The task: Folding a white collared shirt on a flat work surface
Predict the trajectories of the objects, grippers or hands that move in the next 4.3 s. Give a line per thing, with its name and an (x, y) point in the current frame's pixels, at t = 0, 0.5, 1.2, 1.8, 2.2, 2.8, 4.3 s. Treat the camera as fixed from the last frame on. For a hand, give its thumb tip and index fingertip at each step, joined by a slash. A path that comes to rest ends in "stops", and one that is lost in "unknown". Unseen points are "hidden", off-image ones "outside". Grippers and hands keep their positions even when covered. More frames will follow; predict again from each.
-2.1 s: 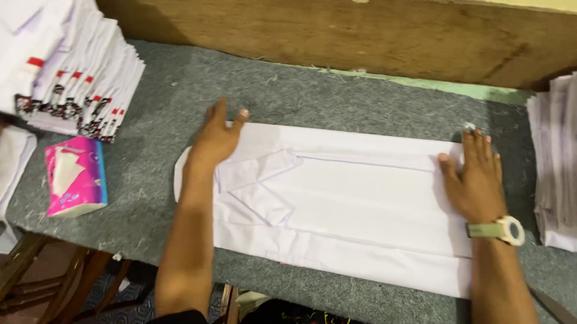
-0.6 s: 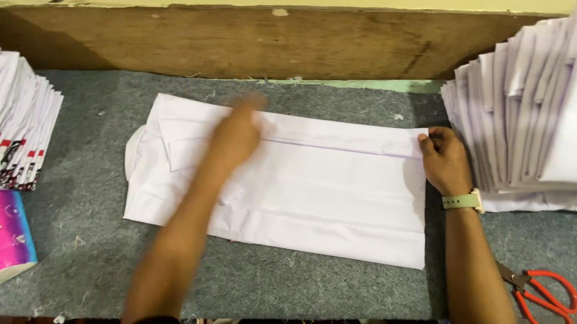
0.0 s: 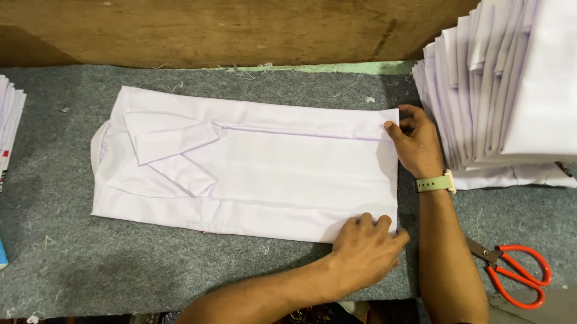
white collared shirt: (252, 169) (252, 172) (226, 169) stops
left hand: (397, 260)/(399, 231) (385, 246)/(384, 228) (317, 229)/(309, 208) (310, 230)/(304, 206) (305, 229)/(299, 206) (303, 226)/(297, 205) (317, 208)/(304, 176)
right hand: (387, 121)/(398, 107) (387, 117)/(395, 104) (323, 97)/(328, 91) (336, 114)/(336, 111) (327, 173)/(335, 167) (327, 256)/(349, 221) (331, 160)/(329, 136)

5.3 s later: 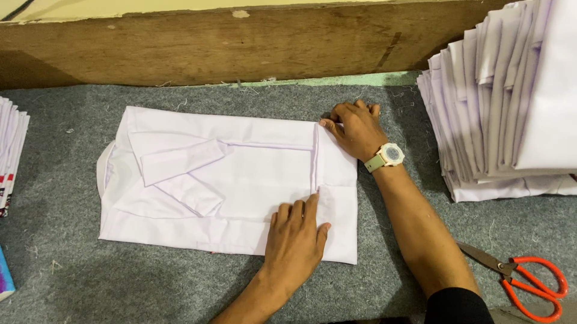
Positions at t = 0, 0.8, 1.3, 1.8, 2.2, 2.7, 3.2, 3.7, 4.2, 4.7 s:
white collared shirt: (231, 184) (232, 184) (231, 181) (245, 180) (244, 181) (228, 177) (187, 175) (188, 176) (181, 178) (180, 166)
left hand: (328, 226)/(317, 195) (377, 247)/(356, 200) (378, 246)/(360, 198) (368, 279)/(367, 253) (355, 261)/(350, 254) (288, 251)/(285, 234) (113, 229)/(104, 219) (90, 231)/(85, 226) (101, 230)/(101, 226) (51, 220)/(59, 211)
right hand: (322, 123)/(334, 123) (303, 126)/(308, 100) (300, 117)/(304, 96) (356, 111)/(358, 110) (345, 124)/(356, 126) (312, 79)/(308, 91) (154, 87)/(167, 93) (132, 103)/(137, 104) (123, 112)/(149, 116) (198, 94)/(206, 92)

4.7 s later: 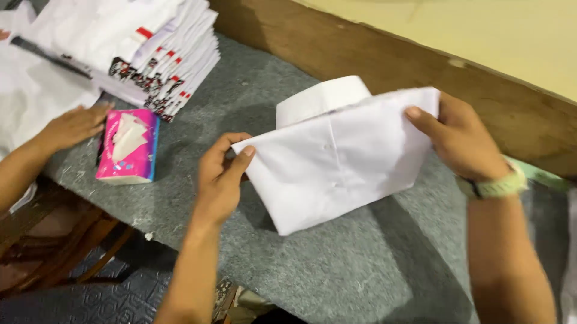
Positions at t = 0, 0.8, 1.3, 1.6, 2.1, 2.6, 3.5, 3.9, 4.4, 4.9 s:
white collared shirt: (335, 157) (379, 263) (379, 250) (376, 249) (379, 252) (383, 253) (383, 252) (388, 252) (395, 255) (395, 255)
left hand: (250, 150)/(252, 145) (334, 196)/(338, 190) (301, 244)/(297, 238) (303, 274)/(300, 277) (307, 273)/(301, 285) (306, 274)/(298, 290) (303, 280)/(294, 298) (305, 280)/(295, 286) (413, 306)/(412, 262) (395, 262)/(401, 231)
right hand: (407, 113)/(405, 113) (467, 243)/(464, 251) (477, 286)/(465, 284) (446, 319)/outside (366, 190)/(370, 175) (330, 174)/(339, 174) (331, 177)/(340, 180) (343, 175)/(347, 172) (393, 224)/(397, 195) (421, 213)/(423, 192)

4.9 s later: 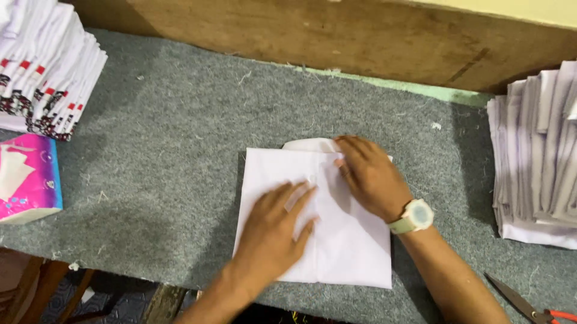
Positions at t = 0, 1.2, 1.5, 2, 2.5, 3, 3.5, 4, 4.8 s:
left hand: (314, 221)/(315, 188) (287, 141)/(291, 140) (289, 143)/(294, 144) (290, 142)/(295, 140) (296, 143)/(287, 148) (296, 144)/(290, 146) (296, 145)/(293, 141) (289, 147)/(291, 142) (308, 158)/(303, 156)
right hand: (337, 165)/(335, 143) (349, 143)/(345, 145) (346, 140)/(342, 143) (358, 141)/(346, 145) (357, 147)/(347, 151) (350, 144)/(348, 145) (350, 147)/(345, 145) (347, 153)/(342, 150) (353, 156)/(358, 155)

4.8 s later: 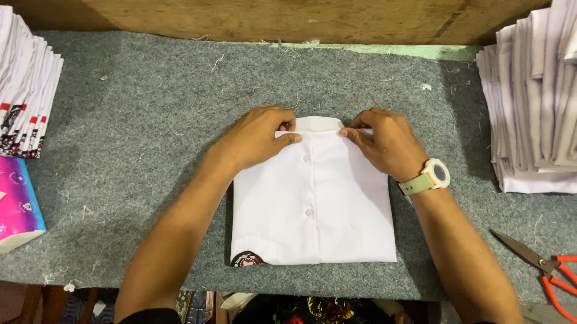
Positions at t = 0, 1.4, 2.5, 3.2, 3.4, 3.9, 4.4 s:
left hand: (296, 138)/(291, 137) (288, 119)/(287, 129) (247, 138)/(248, 138) (252, 136)/(250, 139) (251, 137)/(248, 139) (243, 139)/(246, 140) (234, 151)/(247, 140)
right hand: (344, 129)/(349, 127) (334, 120)/(339, 128) (378, 137)/(381, 143) (388, 131)/(394, 133) (384, 132)/(389, 134) (376, 134)/(374, 133) (386, 140)/(374, 126)

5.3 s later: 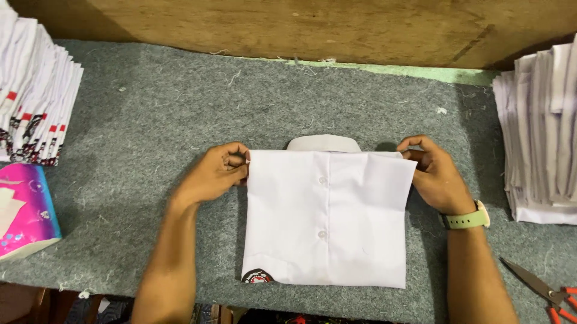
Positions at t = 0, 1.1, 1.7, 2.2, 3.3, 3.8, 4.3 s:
left hand: (252, 168)/(253, 160) (256, 161)/(249, 168) (255, 160)/(255, 158) (276, 225)/(260, 185) (332, 239)/(316, 198) (316, 165)/(299, 142) (305, 155)/(294, 138)
right hand: (391, 169)/(396, 147) (365, 162)/(371, 153) (389, 149)/(391, 149) (363, 212)/(377, 182) (311, 185)/(310, 146) (324, 164)/(329, 138) (324, 164)/(333, 138)

